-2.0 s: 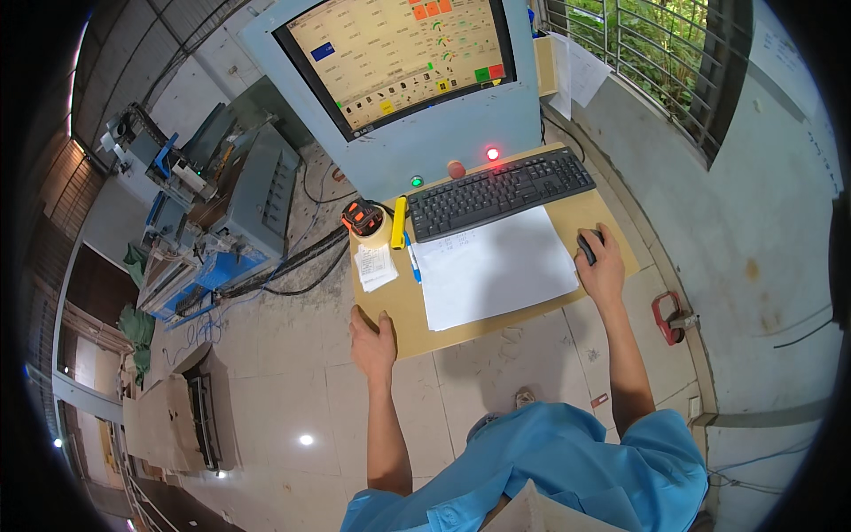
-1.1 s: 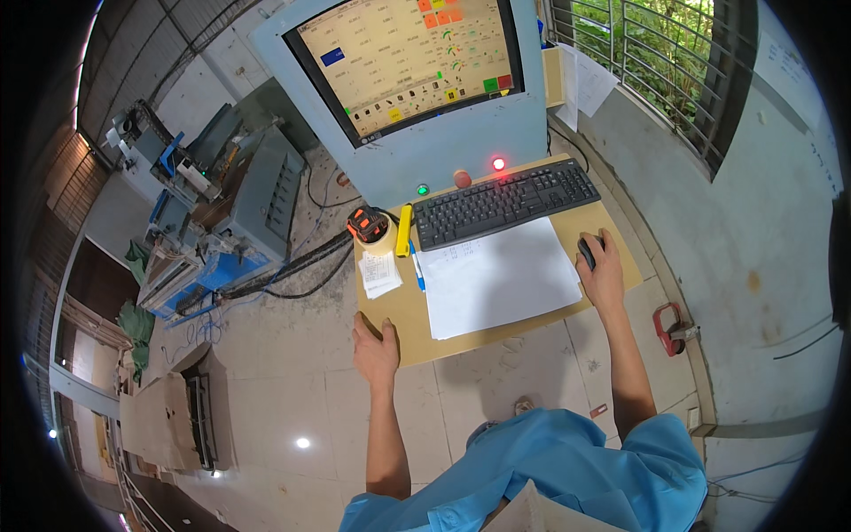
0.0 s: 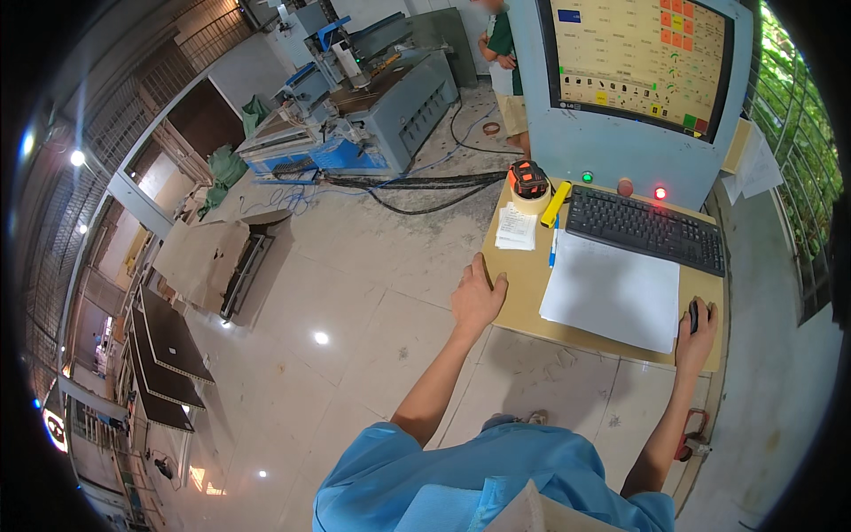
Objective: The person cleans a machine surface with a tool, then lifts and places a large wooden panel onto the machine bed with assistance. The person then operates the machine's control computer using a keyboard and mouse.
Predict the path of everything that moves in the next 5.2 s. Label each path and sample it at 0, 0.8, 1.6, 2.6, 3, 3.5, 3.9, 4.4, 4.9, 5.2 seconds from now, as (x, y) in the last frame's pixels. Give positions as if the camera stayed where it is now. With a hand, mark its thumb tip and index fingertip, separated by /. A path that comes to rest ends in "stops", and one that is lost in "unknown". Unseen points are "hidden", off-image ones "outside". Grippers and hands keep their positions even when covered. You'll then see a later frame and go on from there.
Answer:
right hand: (691, 316)/(700, 299) (691, 317)/(700, 299) (677, 326)/(687, 303) (682, 329)/(694, 311) (685, 328)/(696, 311) (687, 329)/(700, 310) (695, 325)/(714, 306) stops

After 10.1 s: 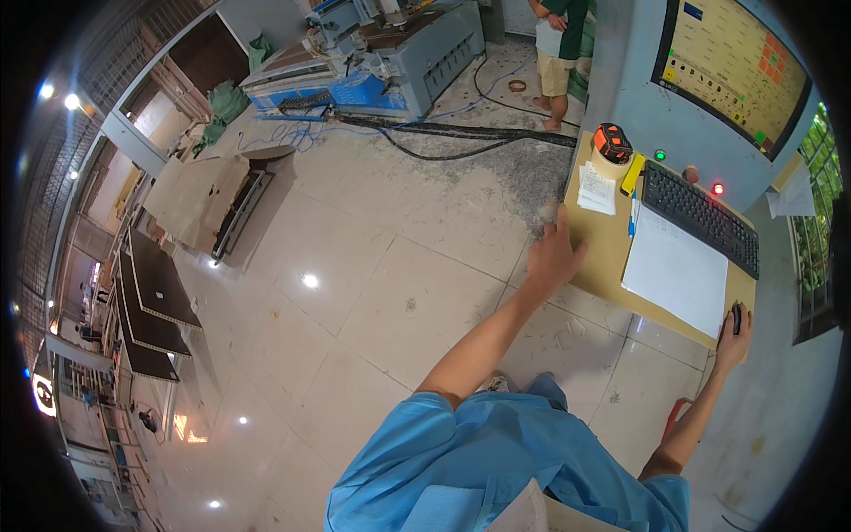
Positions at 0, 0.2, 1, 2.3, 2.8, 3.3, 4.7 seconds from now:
left hand: (584, 244)/(558, 206) (583, 244)/(559, 206) (584, 244)/(558, 206) (579, 246)/(561, 208) (585, 265)/(569, 221) (452, 195)/(445, 194) (485, 119)/(481, 124)

